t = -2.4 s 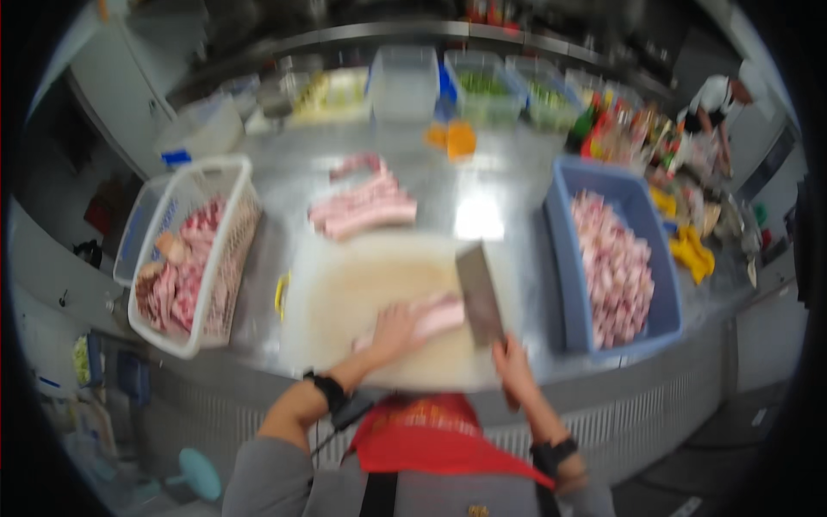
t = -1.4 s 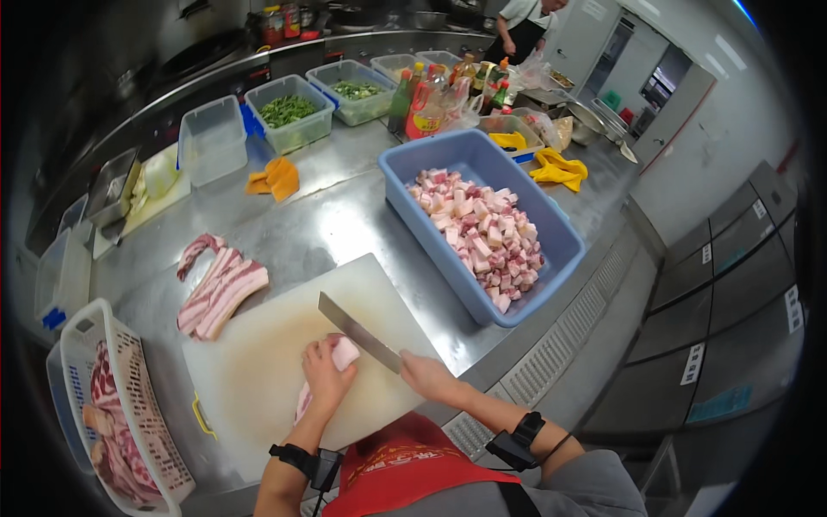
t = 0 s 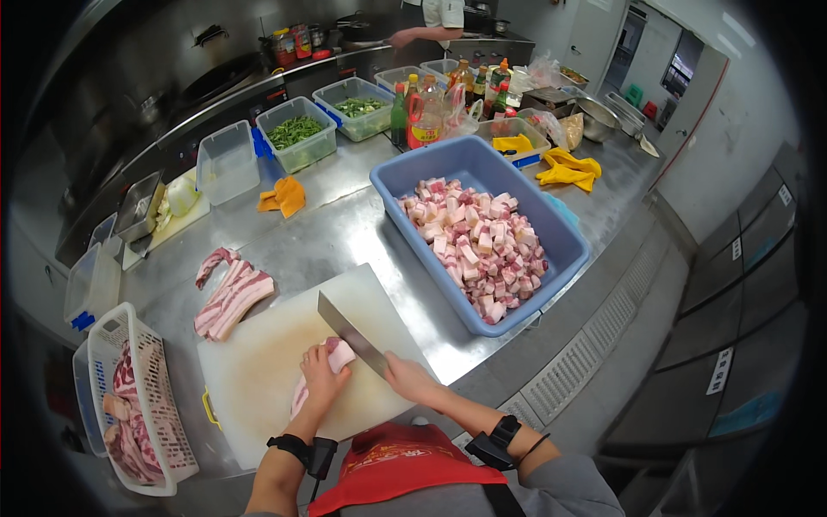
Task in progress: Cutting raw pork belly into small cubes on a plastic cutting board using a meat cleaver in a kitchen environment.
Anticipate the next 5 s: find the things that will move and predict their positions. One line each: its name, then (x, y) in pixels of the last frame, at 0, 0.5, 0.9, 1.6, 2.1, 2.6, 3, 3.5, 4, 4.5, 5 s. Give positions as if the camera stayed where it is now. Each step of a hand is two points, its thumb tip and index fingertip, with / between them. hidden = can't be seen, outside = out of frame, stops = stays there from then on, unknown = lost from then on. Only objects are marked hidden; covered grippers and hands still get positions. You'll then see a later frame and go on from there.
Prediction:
meat cleaver with wooden handle: (354, 339) (355, 334) (356, 334) (340, 338) (347, 356) (339, 349) (334, 339) stops
bunch of raw pork belly strips: (320, 374) (321, 382) (327, 378) (327, 378) (326, 384) (327, 390) (323, 384) (325, 384) (324, 383) stops
left hand: (344, 366)/(330, 346) (347, 369)/(331, 351) (351, 374)/(343, 359) (351, 375)/(345, 360) (348, 379)/(339, 362) (351, 379)/(342, 362) (346, 377)/(338, 363) (347, 381)/(340, 366) stops
right hand: (387, 367)/(389, 359) (392, 366)/(396, 362) (398, 372)/(404, 369) (378, 370)/(385, 366) (391, 386)/(396, 381) (377, 373)/(382, 366) (373, 364)/(379, 357) (375, 368)/(379, 362) (377, 363)/(381, 356) (380, 369)/(383, 362) (377, 373)/(380, 365)

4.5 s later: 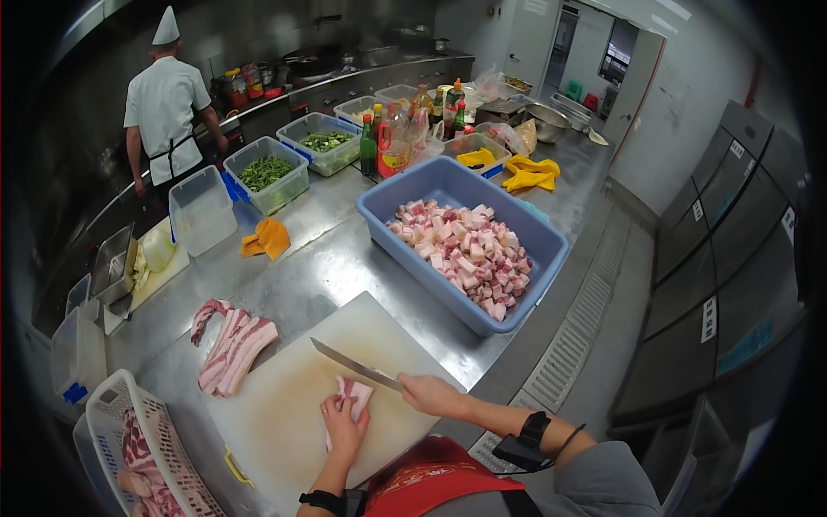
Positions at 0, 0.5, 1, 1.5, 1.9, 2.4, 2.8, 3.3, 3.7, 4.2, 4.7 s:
meat cleaver with wooden handle: (358, 367) (356, 368) (364, 372) (352, 389) (355, 383) (342, 390) (350, 396) (358, 395) (375, 403) (349, 402) (367, 413)
bunch of raw pork belly strips: (345, 410) (344, 411) (348, 410) (349, 423) (348, 421) (346, 427) (340, 428) (344, 422) (347, 428) (345, 432) (346, 435)
pile of pork belly cubes: hidden hidden hidden (343, 384) (343, 384) (343, 384) (362, 368) (352, 375) stops
left hand: (365, 408)/(355, 397) (362, 410)/(353, 398) (368, 407)/(359, 396) (370, 413)/(361, 402) (368, 415)/(357, 401) (367, 415)/(355, 402) (352, 417)/(352, 409) (354, 426)/(345, 414) (364, 426)/(353, 413) (365, 425)/(354, 413) (364, 432)/(350, 419)
right hand: (403, 388)/(404, 381) (402, 392)/(402, 384) (418, 392)/(419, 384) (406, 406)/(405, 399) (410, 396)/(416, 389) (392, 403)/(395, 392) (402, 401)/(406, 386) (419, 406)/(421, 399) (432, 415)/(437, 409) (401, 412)/(404, 407) (424, 422)/(425, 415)

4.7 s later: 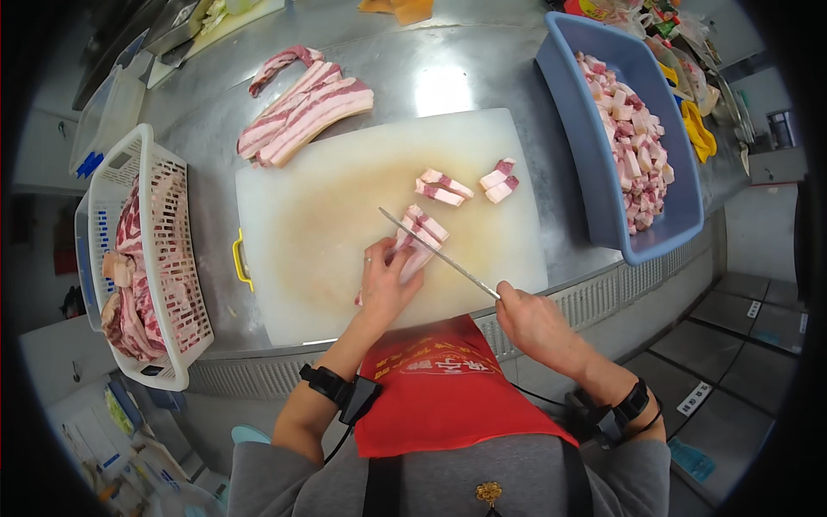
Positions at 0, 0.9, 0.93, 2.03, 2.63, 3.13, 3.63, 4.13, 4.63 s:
meat cleaver with wooden handle: (441, 255) (405, 237) (403, 237) (416, 224) (426, 245) (417, 238) (407, 231) (414, 256) (448, 215)
bunch of raw pork belly strips: (394, 264) (393, 271) (391, 270) (406, 250) (399, 259) (395, 261) (398, 262) (403, 276) (401, 273)
pile of pork belly cubes: (442, 194) (442, 194) (442, 194) (442, 194) (442, 194) (442, 194) (442, 194) (439, 207) (426, 208)
left hand: (416, 268)/(411, 247) (409, 277)/(404, 255) (408, 278)/(403, 256) (420, 253)/(415, 235) (415, 264)/(409, 245) (409, 269)/(401, 250) (408, 269)/(403, 254) (443, 281)/(446, 259) (342, 223)/(332, 204)
right hand: (498, 303)/(505, 296) (464, 282)/(468, 275) (463, 280)/(466, 272) (474, 270)/(480, 265) (487, 290)/(492, 283) (483, 280)/(489, 271) (462, 264)/(466, 255) (479, 282)/(490, 270) (504, 275)/(513, 269)

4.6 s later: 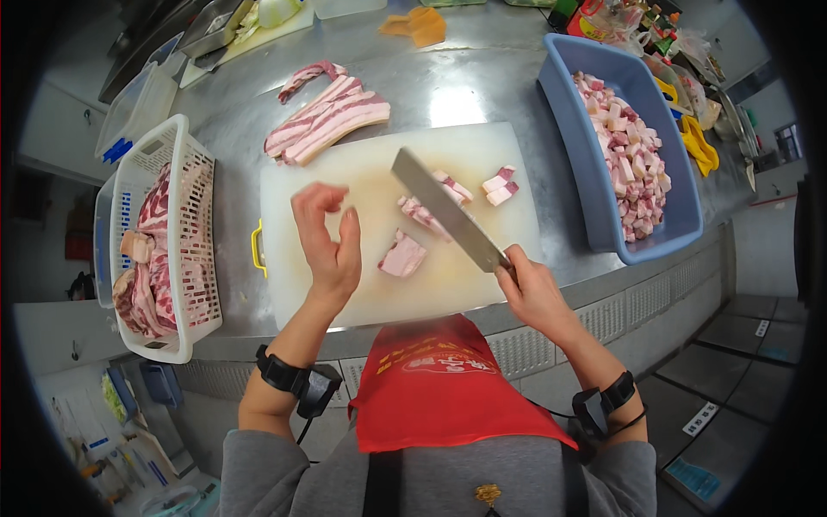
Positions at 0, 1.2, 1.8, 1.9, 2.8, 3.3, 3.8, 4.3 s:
meat cleaver with wooden handle: (448, 212) (418, 256) (406, 246) (406, 254) (415, 222) (522, 195) (508, 233) (468, 242)
left hand: (352, 209)/(345, 191) (405, 275)/(399, 264) (407, 275)/(403, 264) (407, 279)/(401, 268) (400, 273)/(387, 257) (396, 234)/(382, 209) (450, 237)/(420, 178) (452, 224)/(431, 189)
right hand: (500, 268)/(508, 263) (483, 294)/(488, 287) (466, 282)/(471, 274) (473, 289)/(478, 281) (485, 271)/(489, 263) (545, 243)/(548, 240) (522, 275)/(521, 272) (483, 277)/(482, 273)

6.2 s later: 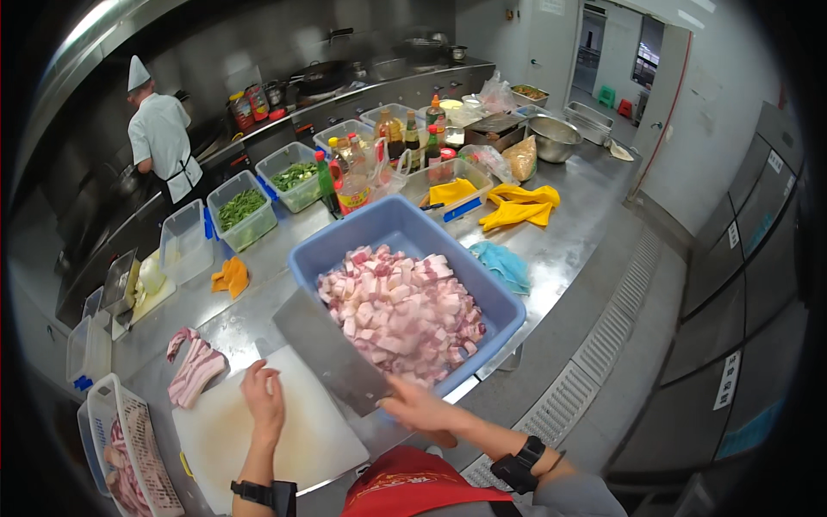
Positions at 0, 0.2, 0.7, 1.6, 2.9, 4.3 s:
meat cleaver with wooden handle: (333, 355) (302, 408) (328, 401) (314, 408) (282, 440) (273, 451)
bunch of raw pork belly strips: (203, 377) (203, 377) (208, 372) (230, 414) (257, 461) (256, 467)
left hand: (281, 372)/(281, 369) (217, 409)/(212, 402) (214, 397)/(194, 379) (238, 435)/(224, 405) (284, 450)/(276, 440) (280, 461)/(270, 448)
right hand: (382, 398)/(376, 385) (337, 431)/(339, 426) (352, 434)/(352, 429) (341, 442)/(346, 434) (317, 467)/(322, 464) (307, 473)/(310, 469)

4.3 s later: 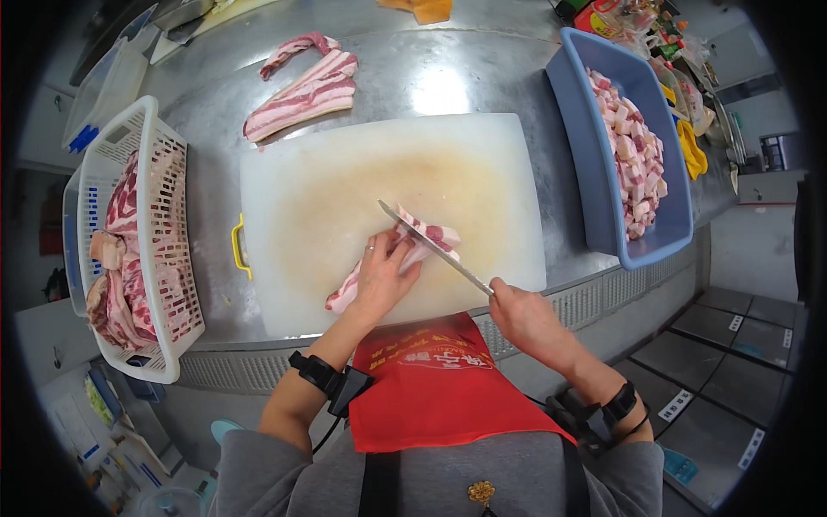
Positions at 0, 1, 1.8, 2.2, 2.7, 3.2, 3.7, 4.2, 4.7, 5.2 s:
meat cleaver with wooden handle: (437, 249) (460, 226) (443, 216) (417, 218) (425, 240) (427, 245) (413, 247) (462, 177) (452, 234) (438, 219)
bunch of raw pork belly strips: (380, 266) (402, 245) (398, 247) (395, 259) (392, 262) (389, 265) (384, 267) (416, 235) (413, 240) (407, 243)
pile of pork belly cubes: (438, 237) (438, 237) (438, 237) (438, 237) (438, 237) (438, 237) (438, 237) (464, 169) (460, 178) (460, 178)
left hand: (415, 261)/(411, 240) (428, 243)/(428, 220) (422, 251)/(420, 228) (423, 253)/(419, 232) (414, 263)/(411, 241) (403, 275)/(395, 252) (390, 272)/(386, 250) (425, 247)/(425, 226) (423, 247)/(421, 231) (419, 256)/(416, 236)
right hand: (491, 296)/(498, 290) (515, 275)/(521, 270) (502, 264)/(508, 259) (473, 259)/(477, 252) (483, 282)/(489, 275) (494, 287)/(499, 280) (479, 277)/(480, 270) (515, 235)/(521, 230) (506, 280)/(511, 274) (497, 270)/(503, 263)

